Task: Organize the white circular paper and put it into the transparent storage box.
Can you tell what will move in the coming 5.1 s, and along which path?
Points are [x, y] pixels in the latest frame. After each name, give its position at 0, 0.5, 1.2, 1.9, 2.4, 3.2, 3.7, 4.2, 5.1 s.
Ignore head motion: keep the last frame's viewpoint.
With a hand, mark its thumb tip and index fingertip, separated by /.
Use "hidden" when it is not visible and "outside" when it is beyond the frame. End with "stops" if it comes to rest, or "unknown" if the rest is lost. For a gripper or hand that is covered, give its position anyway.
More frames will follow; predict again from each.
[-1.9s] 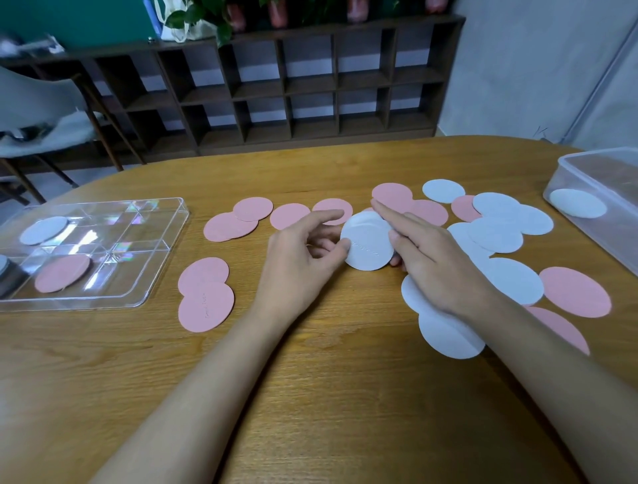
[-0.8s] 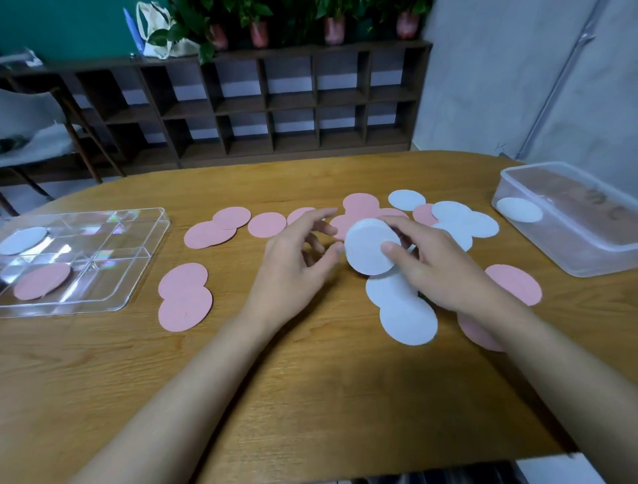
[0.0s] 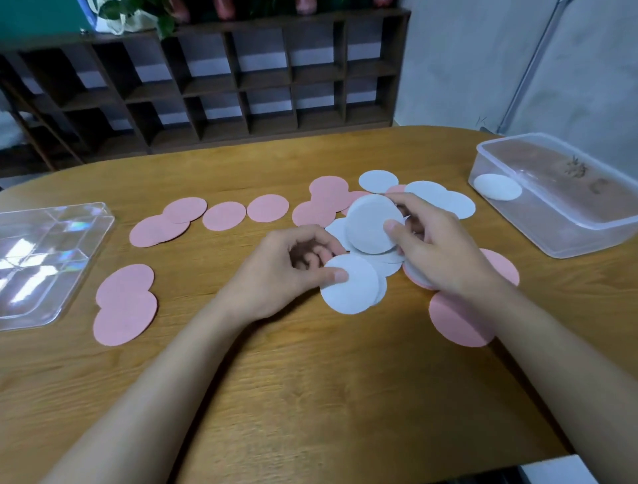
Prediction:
stack of white paper circles: [374, 224] [349, 236] [346, 238] [369, 223] [360, 231] [344, 237] [369, 223] [370, 223] [359, 232]
white paper circle: [349, 283] [351, 242] hidden hidden hidden hidden hidden hidden hidden
white paper circle: [380, 286] [380, 286] [380, 286] [346, 281] [342, 248] hidden hidden hidden hidden
white paper circle: hidden hidden hidden [367, 270] [367, 270] [367, 270] [367, 270] [356, 275] [338, 243]
left hand: [343, 277]/[339, 259] [337, 245]/[334, 218] [334, 243]/[334, 216] [351, 303]/[346, 247] [323, 244]/[322, 218] [330, 239]/[327, 217] [347, 256]/[337, 238] [378, 292]/[361, 260] [326, 243]/[326, 221]
right hand: [389, 222]/[376, 203] [381, 226]/[357, 201] [363, 238]/[353, 208] [386, 220]/[382, 197] [376, 228]/[364, 197] [355, 244]/[358, 190] [386, 220]/[379, 182] [385, 221]/[377, 185] [376, 228]/[362, 191]

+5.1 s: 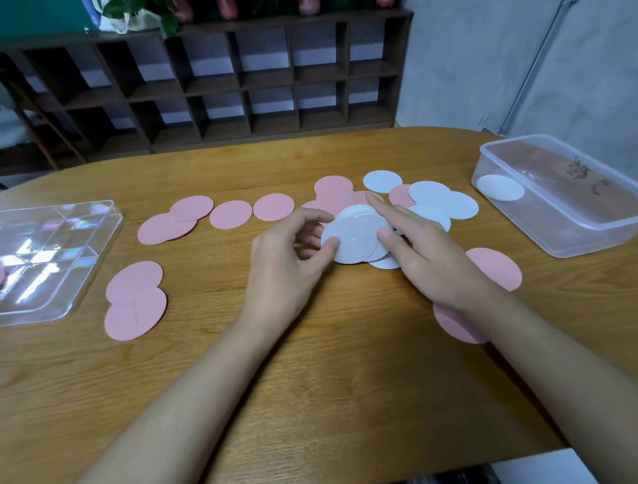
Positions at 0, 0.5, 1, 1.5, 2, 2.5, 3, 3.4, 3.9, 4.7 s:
stack of white paper circles: [366, 231] [353, 238] [358, 240] [333, 250] [143, 249] outside [7, 230] stops
white paper circle: hidden hidden hidden hidden [342, 234] [342, 234] [342, 234] [342, 234] [342, 234] [352, 242]
left hand: [333, 241]/[333, 219] [336, 244]/[333, 215] [342, 249]/[335, 225] [312, 255]/[305, 207] [101, 248]/[79, 208] outside outside outside [78, 204]/[75, 185] [375, 257]/[365, 230]
right hand: [382, 227]/[368, 191] [377, 230]/[364, 196] [372, 240]/[371, 192] [351, 248]/[343, 203] [147, 238]/[150, 191] outside outside/[6, 186] [4, 215]/[11, 185] [128, 202]/[119, 167] [401, 234]/[390, 213]

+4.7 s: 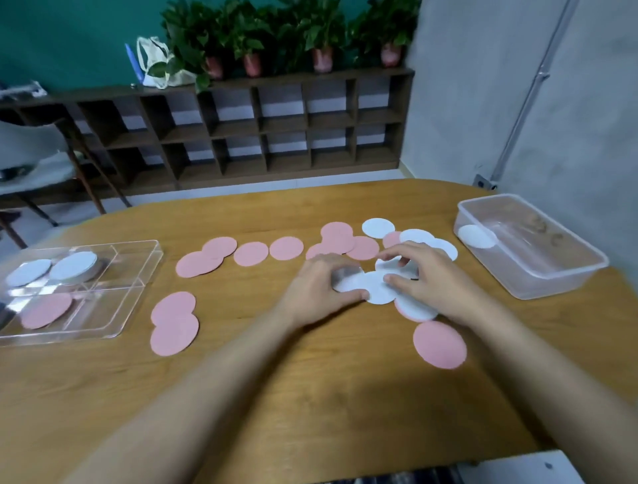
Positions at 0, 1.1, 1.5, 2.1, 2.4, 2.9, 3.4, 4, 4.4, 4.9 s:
stack of white paper circles: [397, 267] [391, 265] [390, 260] [376, 269] [386, 265] [407, 252] [396, 258] [400, 262] [426, 244] [416, 243]
white paper circle: [349, 281] [349, 278] [359, 268] [374, 269] hidden hidden hidden hidden hidden hidden
white paper circle: [416, 306] [416, 306] [416, 306] [416, 306] [416, 306] [408, 301] [388, 273] hidden hidden hidden
left hand: [367, 295]/[360, 272] [359, 287]/[351, 271] [356, 266]/[361, 253] [360, 267]/[359, 263] [375, 270]/[368, 258] [407, 317]/[401, 297] [372, 276]/[380, 259] [378, 268]/[375, 253] [397, 286]/[391, 257] [383, 259]/[389, 247]
right hand: [387, 277]/[379, 259] [400, 259]/[395, 254] [403, 255]/[394, 244] [399, 257]/[380, 254] [397, 259]/[387, 250] [419, 247]/[408, 239] [413, 253]/[395, 249] [415, 255]/[403, 249] [441, 241]/[432, 235] [431, 240]/[422, 234]

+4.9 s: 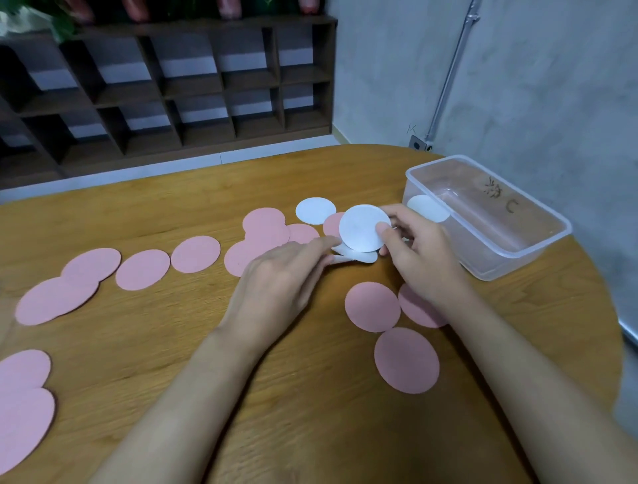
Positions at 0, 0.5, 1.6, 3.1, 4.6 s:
stack of white paper circles: [364, 228] [359, 246] [373, 226] [372, 234] [374, 233]
white paper circle: [337, 258] [331, 241] hidden hidden hidden
white paper circle: [361, 255] [361, 255] [339, 266] hidden hidden
white paper circle: [315, 211] [315, 211] [315, 211] [315, 211] [336, 231]
left hand: [325, 257]/[331, 239] [307, 242]/[309, 209] [355, 282]/[340, 225] [327, 248]/[324, 228] [321, 227]/[320, 182]
right hand: [382, 223]/[371, 216] [375, 235]/[352, 215] [390, 226]/[376, 209] [385, 232]/[372, 209] [386, 229]/[371, 206]

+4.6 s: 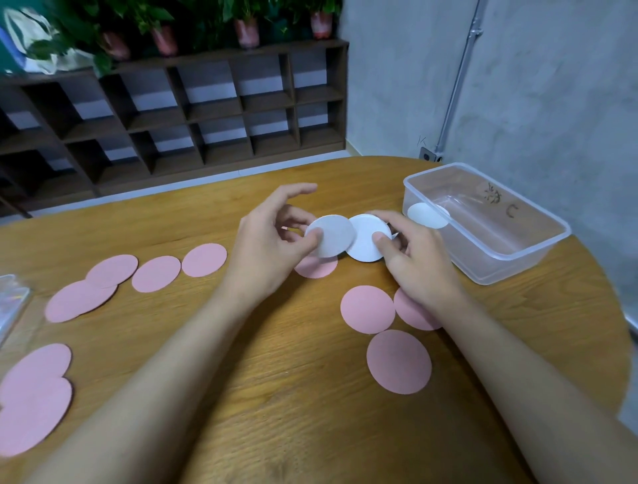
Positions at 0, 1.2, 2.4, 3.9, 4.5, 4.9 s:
stack of white paper circles: [369, 237] [397, 216] [362, 239] [371, 236] [396, 216] [396, 217]
white paper circle: hidden hidden hidden hidden [385, 241] [381, 253]
left hand: [316, 232]/[315, 190] [372, 251]/[360, 219] [343, 235]/[334, 214] [353, 241]/[347, 215] [352, 251]/[375, 240] [380, 269]/[373, 237]
right hand: [381, 234]/[366, 212] [415, 214]/[408, 195] [390, 227]/[363, 209] [400, 223]/[374, 214] [414, 215]/[406, 187] [412, 218]/[404, 193]

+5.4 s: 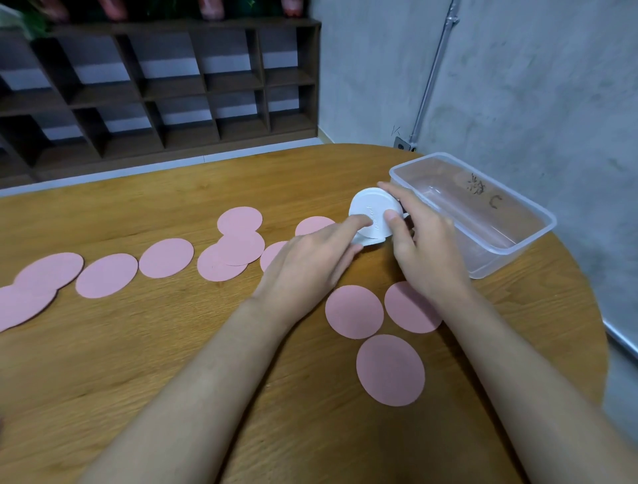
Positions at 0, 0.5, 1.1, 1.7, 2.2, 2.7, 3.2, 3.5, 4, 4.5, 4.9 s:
stack of white paper circles: [375, 212] [357, 226] [348, 230] [355, 233] [306, 295] [35, 389] outside outside outside outside hidden
left hand: [364, 243]/[368, 221] [333, 227]/[327, 191] [330, 223]/[324, 203] [337, 235]/[331, 199] [286, 302]/[281, 261] outside outside outside outside outside outside
right hand: [395, 214]/[382, 186] [384, 220]/[361, 202] [365, 230]/[351, 200] [373, 230]/[367, 195] [326, 290]/[314, 246] [70, 373]/[37, 318] outside outside outside outside outside

